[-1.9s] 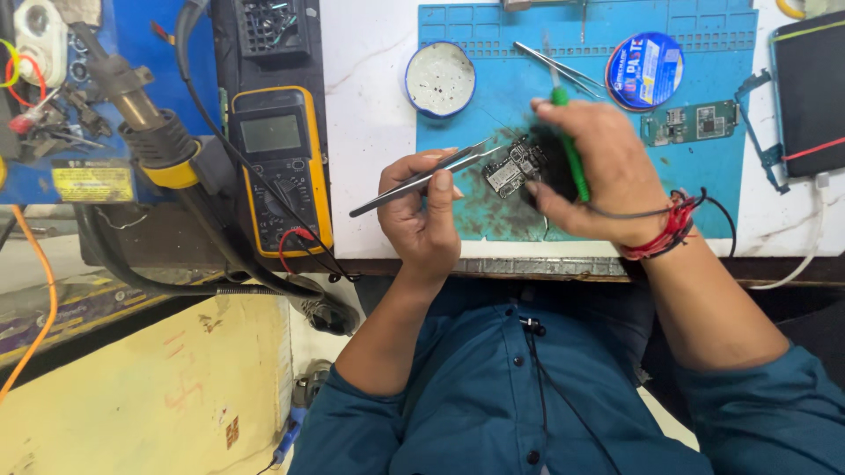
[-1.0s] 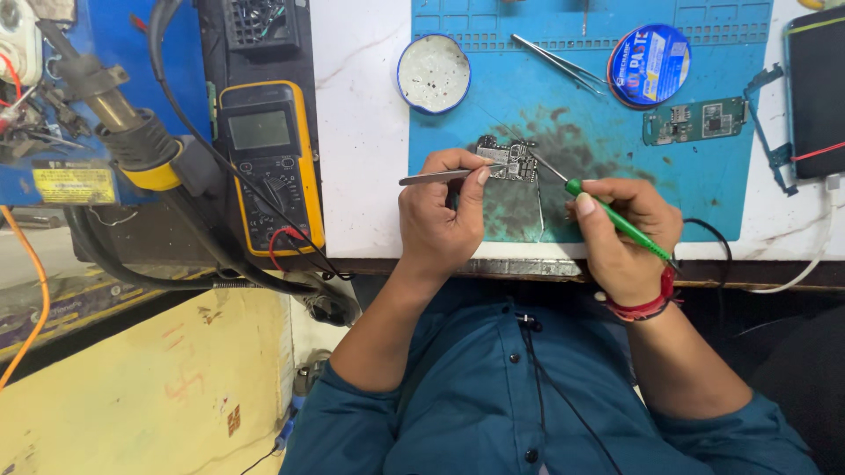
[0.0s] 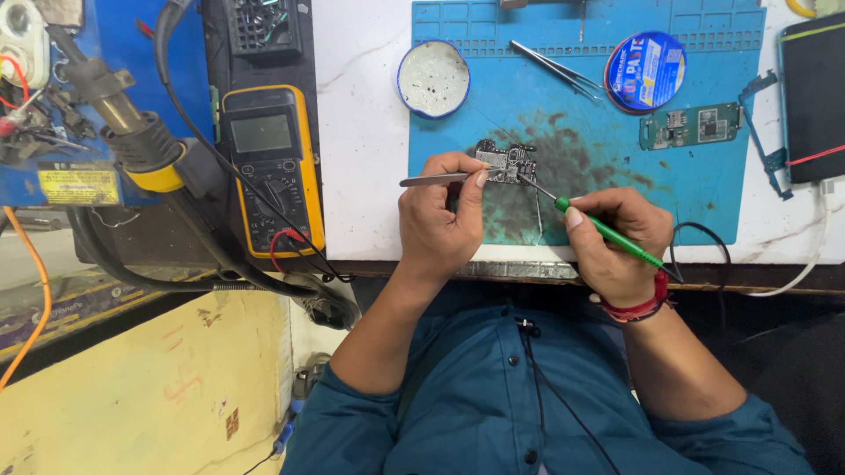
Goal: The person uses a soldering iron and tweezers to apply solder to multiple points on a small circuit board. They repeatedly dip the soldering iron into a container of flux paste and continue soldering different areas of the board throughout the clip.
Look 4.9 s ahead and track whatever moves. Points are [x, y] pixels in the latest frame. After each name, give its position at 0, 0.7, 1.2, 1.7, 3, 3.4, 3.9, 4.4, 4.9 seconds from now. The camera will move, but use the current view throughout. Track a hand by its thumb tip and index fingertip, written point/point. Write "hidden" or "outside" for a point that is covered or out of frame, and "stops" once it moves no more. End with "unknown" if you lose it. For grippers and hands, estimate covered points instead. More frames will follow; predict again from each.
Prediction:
green-handled soldering iron: [593, 223] [594, 223] [595, 225] [593, 221] [592, 225] [627, 163] [620, 163] [614, 163] [608, 163]
right hand: [574, 209]/[578, 203] [576, 207]/[579, 203] [577, 208]/[579, 204] [575, 209]/[578, 202] [574, 212]/[578, 206] [592, 160]/[601, 129] unknown

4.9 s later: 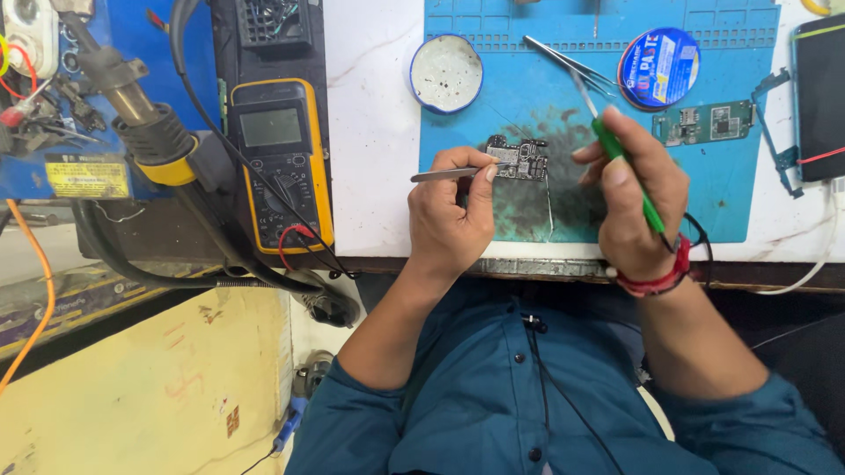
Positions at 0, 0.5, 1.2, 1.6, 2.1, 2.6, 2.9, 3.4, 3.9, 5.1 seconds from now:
green-handled soldering iron: [618, 158] [615, 200] [595, 94] [582, 27] [591, 137] [601, 186] [596, 186] [598, 186] [601, 187] [606, 222]
straight metal tweezers: [459, 173] [462, 172] [462, 173] [462, 172] [446, 167] [406, 117] [405, 114] [401, 118] [428, 154] [472, 172]
left hand: [490, 165]/[486, 162] [492, 166]/[488, 161] [492, 167]/[486, 162] [492, 166]/[486, 162] [477, 158]/[470, 143] [432, 108]/[424, 89] [432, 104]/[426, 89] [426, 109]/[421, 95] [458, 151]/[455, 145] [498, 169]/[497, 161]
right hand: [616, 162]/[614, 117] [596, 188]/[597, 174] unknown

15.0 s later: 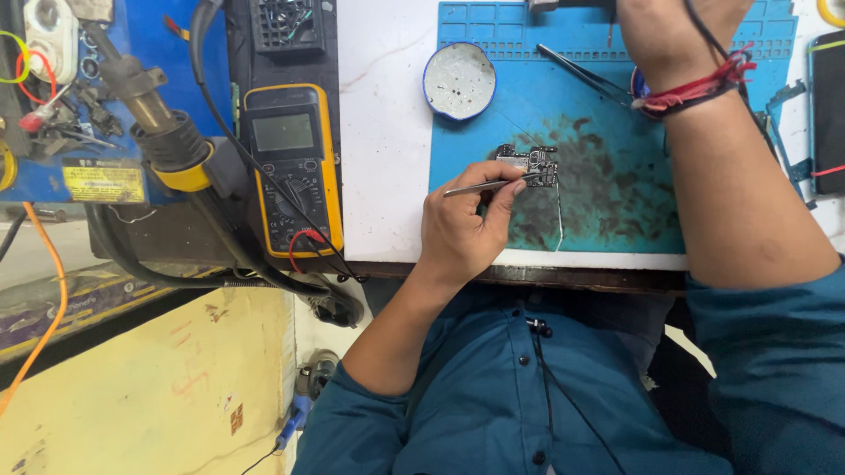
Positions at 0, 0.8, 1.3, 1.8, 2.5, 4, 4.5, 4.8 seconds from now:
green-handled soldering iron: hidden hidden [788, 12] [635, 221] [616, 233] stops

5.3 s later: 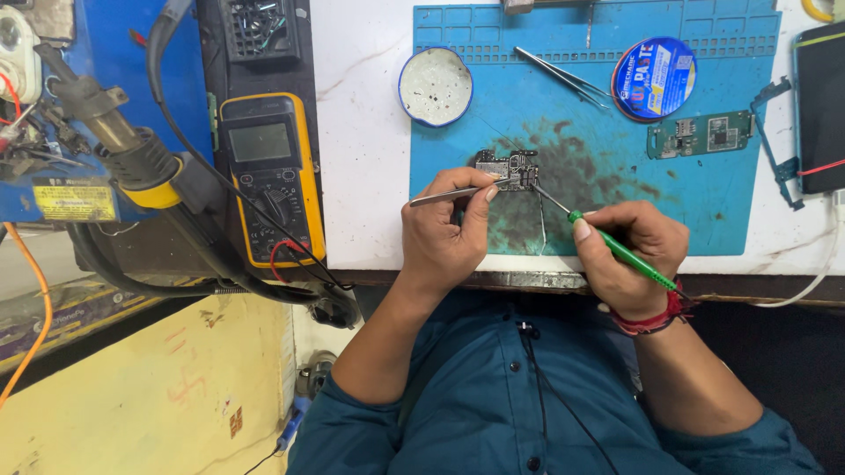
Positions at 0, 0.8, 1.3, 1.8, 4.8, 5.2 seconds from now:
green-handled soldering iron: [605, 240] [602, 237] [599, 236] [596, 234] [703, 34] [564, 174]
straight metal tweezers: [463, 191] [463, 192] [467, 194] [467, 194] [457, 192] [440, 187]
left hand: [490, 186]/[486, 177] [489, 187]/[486, 178] [493, 189]/[490, 182] [492, 189]/[489, 182] [486, 187]/[478, 174] [470, 179]/[462, 165]
right hand: [582, 222]/[591, 219] [579, 220]/[588, 214] [577, 220]/[585, 212] [574, 219]/[582, 212] [619, 58]/outside [513, 208]/[541, 154]

